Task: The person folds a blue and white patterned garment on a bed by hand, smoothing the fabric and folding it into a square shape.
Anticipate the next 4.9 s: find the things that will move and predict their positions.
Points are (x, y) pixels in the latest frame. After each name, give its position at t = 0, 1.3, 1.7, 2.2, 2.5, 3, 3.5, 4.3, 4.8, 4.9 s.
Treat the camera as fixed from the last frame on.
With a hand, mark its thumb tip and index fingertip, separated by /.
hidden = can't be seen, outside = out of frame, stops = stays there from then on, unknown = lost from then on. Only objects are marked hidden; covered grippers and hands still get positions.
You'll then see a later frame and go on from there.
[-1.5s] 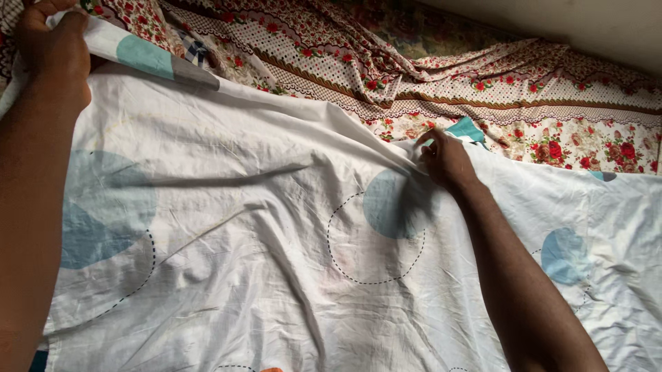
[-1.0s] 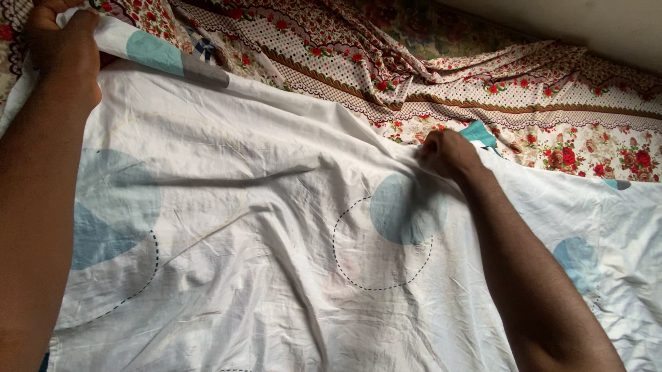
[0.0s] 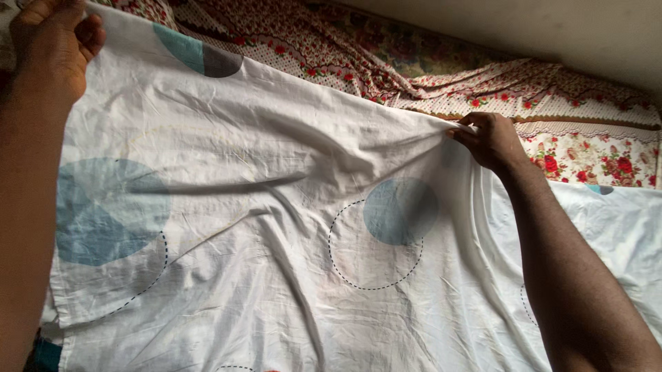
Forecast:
white and teal circle-patterned sheet: (321, 253) (377, 285) (352, 308) (351, 337) (334, 331) (321, 322) (387, 348) stops
right hand: (449, 134)/(461, 126) outside outside outside outside outside outside unknown

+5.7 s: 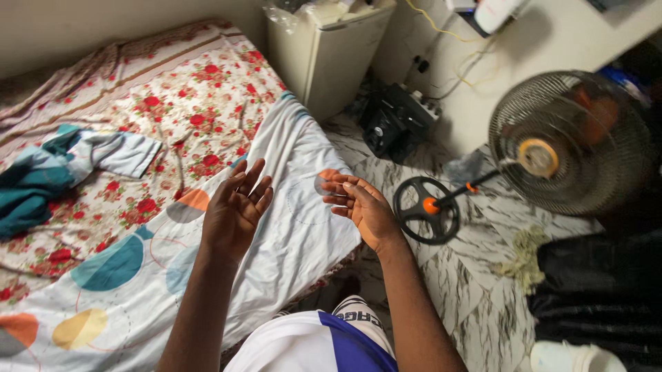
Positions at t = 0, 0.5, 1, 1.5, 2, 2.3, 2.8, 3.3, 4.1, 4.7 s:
white and teal circle-patterned sheet: (155, 284) (155, 284) (155, 284) (216, 226) (219, 226) (230, 219) (233, 223) (229, 229) (233, 229) (234, 252)
left hand: (240, 177)/(246, 161) (218, 158)/(215, 149) (247, 147)/(244, 146) (242, 151)/(238, 152) (254, 152)/(255, 153) (260, 157)/(267, 165) (261, 187)/(265, 189) (269, 192)/(275, 192) (273, 215)/(276, 215) (270, 250)/(274, 246)
right hand: (349, 185)/(336, 181) (316, 115)/(303, 118) (296, 121)/(291, 123) (266, 123)/(262, 121) (260, 115)/(259, 115) (290, 118)/(290, 120) (324, 133)/(321, 131) (317, 121)/(317, 126) (380, 138)/(367, 140) (407, 141)/(395, 142)

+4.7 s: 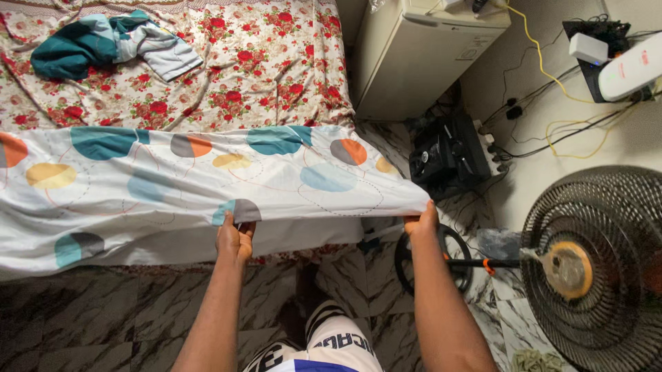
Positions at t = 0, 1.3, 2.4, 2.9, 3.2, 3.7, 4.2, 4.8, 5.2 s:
white and teal circle-patterned sheet: (191, 191) (241, 225) (162, 199) stops
left hand: (224, 211)/(233, 210) (238, 259)/(243, 256) (266, 303)/(263, 291) outside/(208, 367) outside outside outside outside outside
right hand: (432, 198)/(420, 191) (456, 200)/(448, 201) (427, 251)/(420, 247) (372, 292)/(356, 281) outside/(267, 354) outside outside outside outside

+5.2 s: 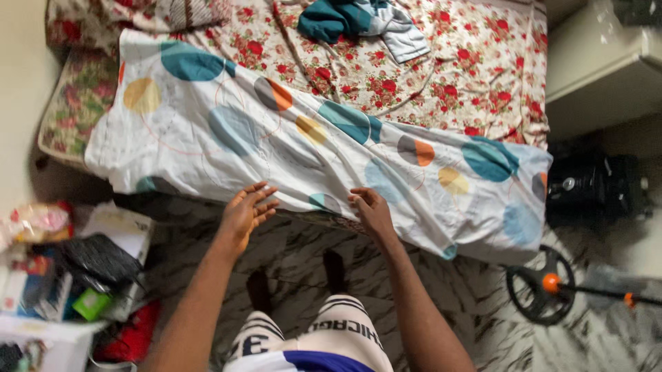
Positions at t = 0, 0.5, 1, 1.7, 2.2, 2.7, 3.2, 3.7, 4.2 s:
white and teal circle-patterned sheet: (321, 160) (321, 160) (306, 131) (308, 132) (310, 130) (308, 136) (301, 127) (277, 136) (239, 135)
left hand: (260, 189)/(265, 183) (255, 160)/(260, 158) (267, 158)/(265, 169) (269, 149)/(259, 159) (253, 163)/(248, 169) (229, 187)/(224, 199) (216, 176)/(218, 180) (160, 169)/(163, 170) (134, 161)/(132, 163)
right hand: (356, 198)/(352, 192) (326, 180)/(329, 178) (313, 175)/(316, 170) (319, 175)/(322, 174) (314, 182)/(316, 182) (298, 196)/(301, 195) (303, 172)/(303, 172) (253, 140)/(251, 138) (172, 97)/(166, 90)

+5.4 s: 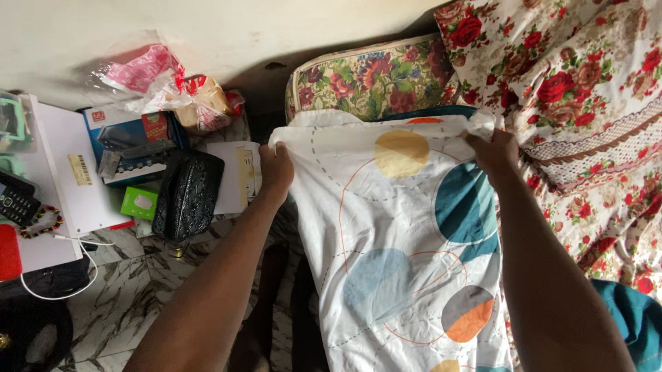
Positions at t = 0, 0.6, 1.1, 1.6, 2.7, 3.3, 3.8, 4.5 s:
white and teal circle-patterned sheet: (414, 284) (398, 278) (393, 294) (389, 264) (406, 286) outside outside outside
left hand: (280, 143)/(274, 146) (310, 162)/(299, 166) (286, 150)/(277, 141) (252, 47)/(233, 45) (307, 155)/(298, 141) (311, 320)/(302, 291) outside/(328, 371) outside
right hand: (464, 135)/(471, 138) (500, 115)/(492, 111) (448, 121)/(444, 120) (463, 29)/(468, 17) (498, 99)/(511, 105) (531, 265)/(535, 252) outside outside

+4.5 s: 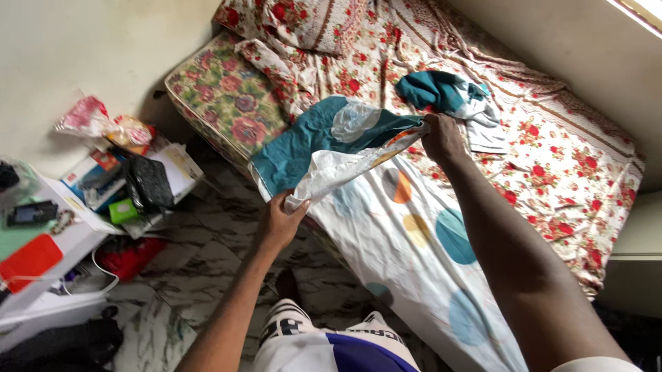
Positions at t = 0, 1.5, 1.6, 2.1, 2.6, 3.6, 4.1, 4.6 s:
white and teal circle-patterned sheet: (398, 227) (432, 282) (439, 283) (474, 311) (525, 353) outside (507, 349) (507, 349)
left hand: (308, 203)/(297, 192) outside/(448, 346) outside/(473, 363) outside outside outside outside outside
right hand: (424, 129)/(424, 128) (582, 279)/(577, 271) (596, 293)/(588, 286) outside outside outside outside outside

